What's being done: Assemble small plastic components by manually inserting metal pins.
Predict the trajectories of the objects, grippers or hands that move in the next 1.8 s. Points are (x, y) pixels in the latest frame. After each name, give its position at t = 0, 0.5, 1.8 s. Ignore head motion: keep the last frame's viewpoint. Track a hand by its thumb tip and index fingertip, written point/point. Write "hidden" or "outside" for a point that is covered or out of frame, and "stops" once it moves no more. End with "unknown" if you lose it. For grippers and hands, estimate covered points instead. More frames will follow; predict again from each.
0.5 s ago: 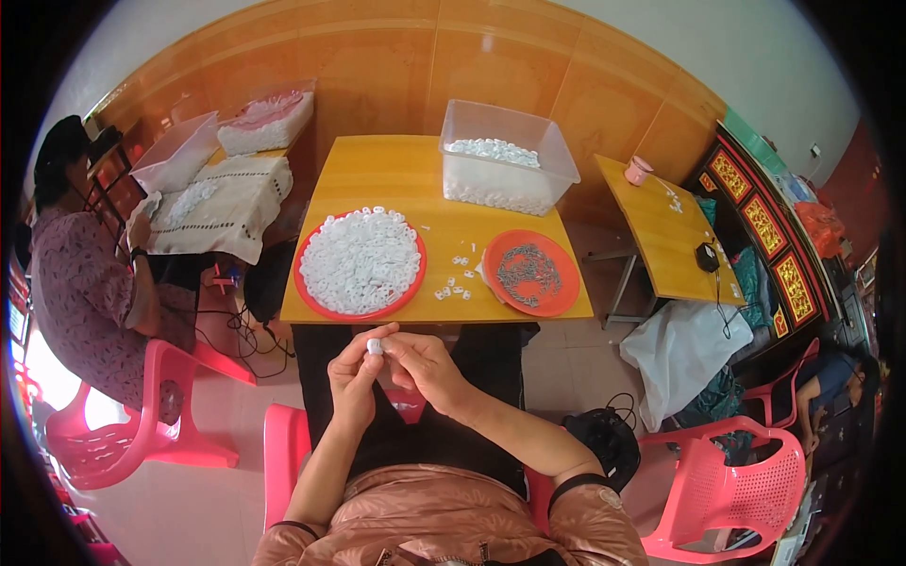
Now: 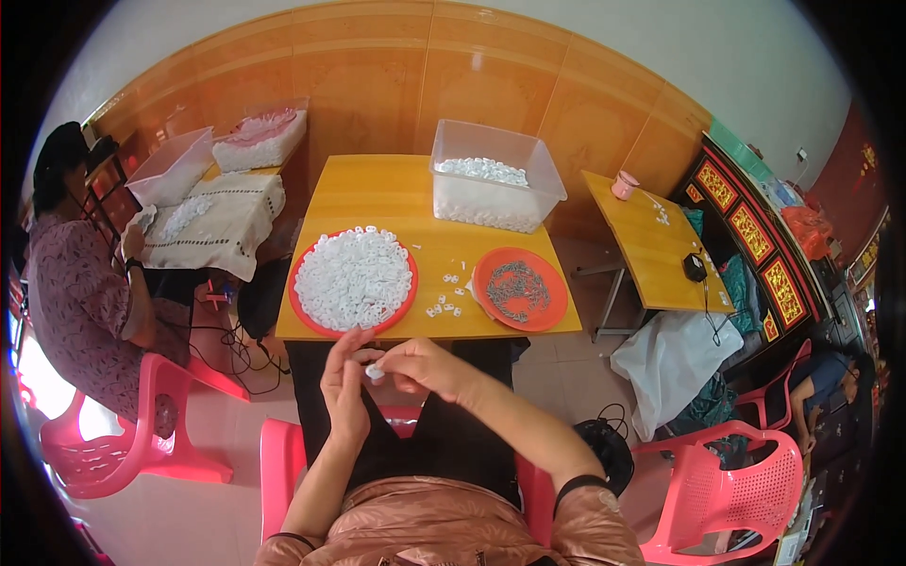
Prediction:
right hand: (385, 354)/(379, 372) (473, 251)/(474, 261) (545, 306)/(550, 304)

